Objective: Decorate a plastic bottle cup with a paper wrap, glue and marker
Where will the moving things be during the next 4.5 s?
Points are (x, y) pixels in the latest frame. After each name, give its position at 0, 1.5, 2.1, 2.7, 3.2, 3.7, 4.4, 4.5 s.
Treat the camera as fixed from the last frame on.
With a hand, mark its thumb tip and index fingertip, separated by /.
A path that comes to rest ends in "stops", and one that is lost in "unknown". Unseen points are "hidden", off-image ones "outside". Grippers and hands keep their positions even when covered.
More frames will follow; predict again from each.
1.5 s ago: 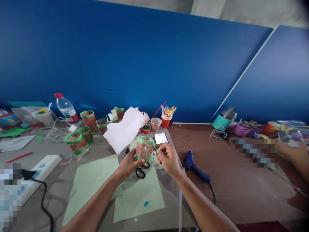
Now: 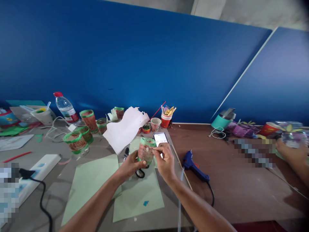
right hand: (155, 150)/(153, 151) (162, 148)/(158, 148) (158, 152)/(153, 150) (157, 153)/(151, 149) (153, 156)/(145, 149) stops

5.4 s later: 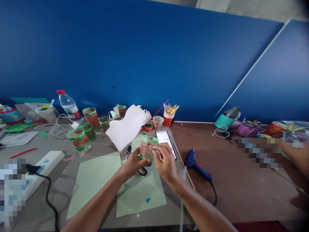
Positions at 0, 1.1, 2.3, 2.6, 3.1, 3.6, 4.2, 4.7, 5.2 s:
plastic bottle cup with brown paper wrap and green trim: (148, 148) (147, 149) (147, 147) (147, 147) (145, 145) (145, 145) (144, 145) (140, 141) (140, 141)
left hand: (151, 159)/(147, 150) (148, 161)/(145, 153) (150, 156)/(148, 151) (150, 157)/(148, 152) (148, 153)/(147, 152) (147, 153)/(146, 151) (147, 152)/(146, 149) (142, 148)/(142, 149) (142, 148)/(142, 150)
right hand: (156, 151)/(152, 149) (155, 151)/(153, 151) (160, 149)/(154, 144) (159, 150)/(152, 143) (165, 148)/(158, 143) (156, 152)/(152, 142) (154, 155)/(147, 148) (152, 162)/(148, 164) (154, 156)/(156, 161)

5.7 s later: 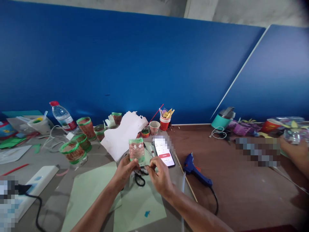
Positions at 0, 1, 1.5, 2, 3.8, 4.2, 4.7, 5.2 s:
plastic bottle cup with brown paper wrap and green trim: (137, 151) (142, 154) (142, 155) (143, 155) (147, 157) stops
left hand: (138, 158)/(138, 160) (144, 162)/(144, 158) (145, 164)/(145, 158) (145, 163)/(145, 159) (149, 167)/(147, 160) stops
right hand: (149, 165)/(152, 170) (152, 163)/(150, 150) (151, 163)/(147, 149) (154, 161)/(149, 151) unknown

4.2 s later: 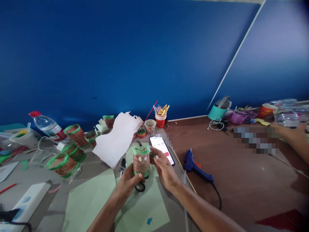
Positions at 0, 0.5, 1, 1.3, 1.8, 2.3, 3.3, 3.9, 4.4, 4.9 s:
plastic bottle cup with brown paper wrap and green trim: (141, 161) (143, 162) (142, 161) (140, 161) (124, 153) (117, 151) (121, 153) (126, 154) (123, 153) (127, 156)
black-handled scissors: (140, 184) (140, 184) (140, 184) (140, 184) (140, 184) (140, 184) (140, 184) (137, 181) (138, 169) (137, 176)
left hand: (143, 173)/(145, 164) (147, 174)/(146, 161) (145, 174)/(146, 162) (141, 170)/(143, 165) (126, 162)/(127, 157) (122, 160)/(122, 156) (127, 160)/(125, 158) (131, 164)/(127, 156) (128, 163)/(125, 153) (127, 169)/(129, 154)
right hand: (154, 157)/(151, 149) (148, 161)/(151, 149) (150, 159)/(151, 148) (154, 154)/(154, 151) (152, 158)/(154, 173) (145, 170)/(145, 171) (139, 181)/(136, 170) (139, 183)/(137, 172) (145, 171)/(143, 168) (143, 175)/(144, 181)

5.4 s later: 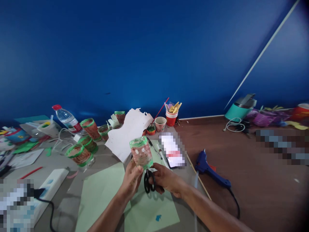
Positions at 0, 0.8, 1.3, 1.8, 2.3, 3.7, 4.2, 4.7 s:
plastic bottle cup with brown paper wrap and green trim: (141, 153) (141, 153) (143, 155) (138, 152) (134, 151) (134, 154) (135, 154) (138, 157)
black-handled scissors: (148, 177) (167, 156) (158, 156) (157, 156) (156, 158) (154, 161) (156, 161) (155, 164)
left hand: (142, 166)/(145, 151) (143, 162)/(141, 148) (141, 164)/(137, 147) (136, 158)/(131, 144) (124, 154)/(128, 145) (123, 148)/(133, 146) (125, 148)/(134, 148) (129, 151)/(136, 151)
right hand: (147, 181)/(145, 170) (161, 161)/(158, 148) (161, 166)/(155, 152) (161, 166)/(155, 154) (162, 166)/(154, 155) (161, 170)/(154, 166) (160, 173)/(154, 158) (159, 174)/(153, 160)

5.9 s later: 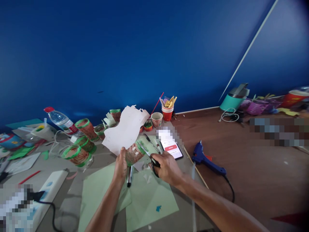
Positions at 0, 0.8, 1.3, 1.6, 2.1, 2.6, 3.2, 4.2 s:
plastic bottle cup with brown paper wrap and green trim: (135, 153) (133, 150) (136, 148) (137, 148) (136, 147) (137, 158) (147, 153) (143, 155)
black-handled scissors: (151, 157) (155, 154) (156, 152) (155, 153) (156, 153) (161, 155) (165, 151) (161, 152)
left hand: (124, 147)/(132, 147) (122, 146)/(129, 145) (122, 147)/(131, 144) (122, 149)/(129, 144) (122, 148)/(129, 144) (129, 149)/(139, 159) (134, 152)/(144, 147) (131, 148)/(143, 161)
right hand: (152, 164)/(152, 162) (153, 162)/(152, 153) (154, 159)/(152, 155) (153, 161)/(152, 159) (154, 160)/(152, 156) (154, 164)/(152, 145) (157, 155)/(161, 142) (155, 161)/(153, 143)

